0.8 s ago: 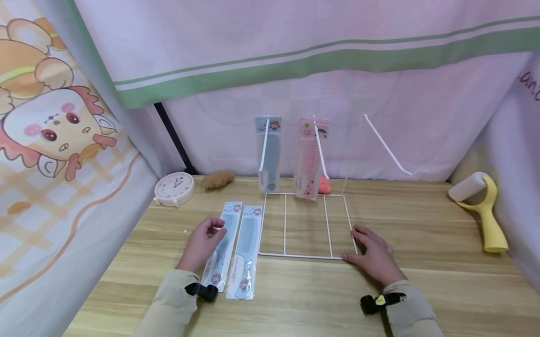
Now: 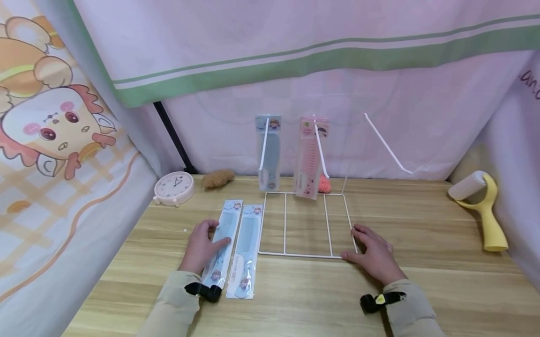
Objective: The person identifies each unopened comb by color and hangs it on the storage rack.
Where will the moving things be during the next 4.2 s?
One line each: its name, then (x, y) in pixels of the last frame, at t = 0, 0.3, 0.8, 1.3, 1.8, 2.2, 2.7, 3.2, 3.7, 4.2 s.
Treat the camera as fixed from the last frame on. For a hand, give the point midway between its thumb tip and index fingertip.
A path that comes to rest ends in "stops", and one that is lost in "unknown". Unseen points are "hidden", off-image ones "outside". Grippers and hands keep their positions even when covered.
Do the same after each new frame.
packaged blue comb: (224, 244) (223, 242) (217, 239) (215, 233) (215, 218) (219, 217) (218, 224) (207, 230) (214, 234) (219, 235)
left hand: (220, 230) (220, 231) (213, 234) (208, 226) (211, 217) (223, 218) (233, 224) (236, 226) (242, 226) (246, 227)

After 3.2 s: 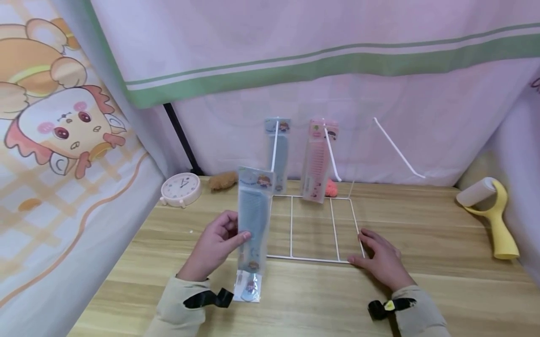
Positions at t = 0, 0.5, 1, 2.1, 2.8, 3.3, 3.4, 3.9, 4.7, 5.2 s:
packaged blue comb: (254, 223) (261, 224) (264, 225) (272, 217) (272, 211) (272, 208) (272, 208) (275, 213) (274, 210) (274, 200)
left hand: (245, 227) (251, 228) (254, 229) (261, 225) (261, 218) (262, 215) (263, 215) (264, 219) (262, 217) (263, 205)

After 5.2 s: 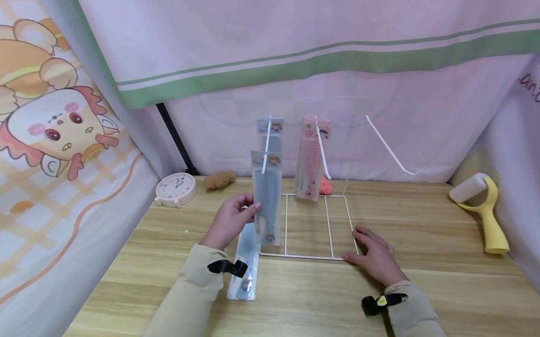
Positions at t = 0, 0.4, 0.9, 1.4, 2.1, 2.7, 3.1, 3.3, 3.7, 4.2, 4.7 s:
packaged blue comb: (267, 198) (268, 191) (270, 179) (270, 170) (270, 164) (270, 160) stops
left hand: (257, 204) (258, 195) (259, 184) (259, 174) (261, 169) (259, 169) (256, 174) (256, 181) (257, 195) (253, 211) (244, 218)

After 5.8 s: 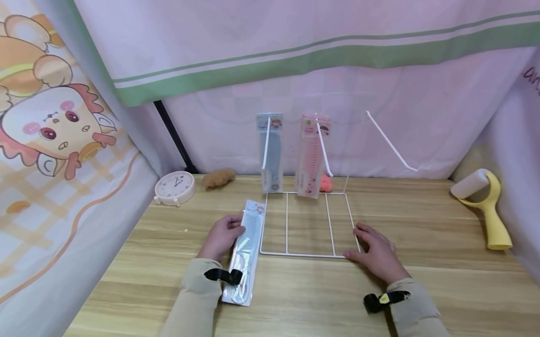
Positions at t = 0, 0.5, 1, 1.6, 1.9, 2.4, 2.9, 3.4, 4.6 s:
packaged blue comb: (245, 251) (243, 242) (244, 232) (245, 227) (245, 226) (243, 224) (242, 222) (258, 229) (265, 208)
left hand: (240, 222) (234, 214) (232, 207) (231, 205) (230, 205) (228, 203) (226, 204) (242, 208) (250, 197)

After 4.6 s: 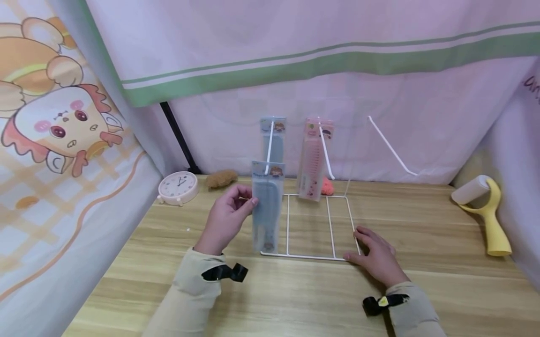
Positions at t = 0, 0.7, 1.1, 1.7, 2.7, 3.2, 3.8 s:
packaged blue comb: (267, 208) (269, 198) (270, 193) (271, 185) (271, 180) (272, 175) (272, 170)
left hand: (253, 197) (255, 187) (256, 182) (258, 172) (257, 165) (259, 161) (259, 156)

